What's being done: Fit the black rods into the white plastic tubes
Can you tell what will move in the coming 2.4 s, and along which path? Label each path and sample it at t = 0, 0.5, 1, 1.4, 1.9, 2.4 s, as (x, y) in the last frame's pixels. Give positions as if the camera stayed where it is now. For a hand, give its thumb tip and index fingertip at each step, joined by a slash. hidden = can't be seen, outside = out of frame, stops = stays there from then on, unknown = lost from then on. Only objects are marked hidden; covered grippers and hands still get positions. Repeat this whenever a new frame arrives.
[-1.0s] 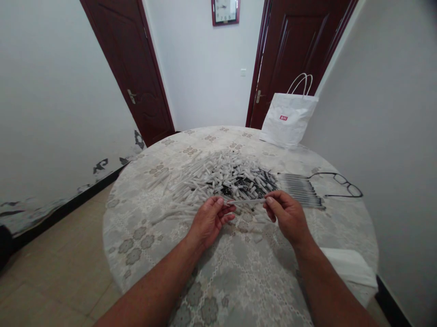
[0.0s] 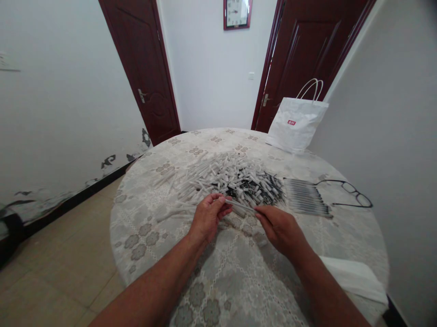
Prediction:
white plastic tube with black rod: (243, 207) (244, 207) (286, 208) (302, 213) stops
left hand: (224, 197)/(223, 198) (231, 201)/(230, 201) (251, 227)/(253, 223) (255, 242)/(261, 240) stops
right hand: (259, 217)/(253, 211) (257, 215)/(253, 215) (295, 214)/(294, 214) (318, 219)/(311, 215) (316, 216)/(314, 213) (317, 215)/(320, 213)

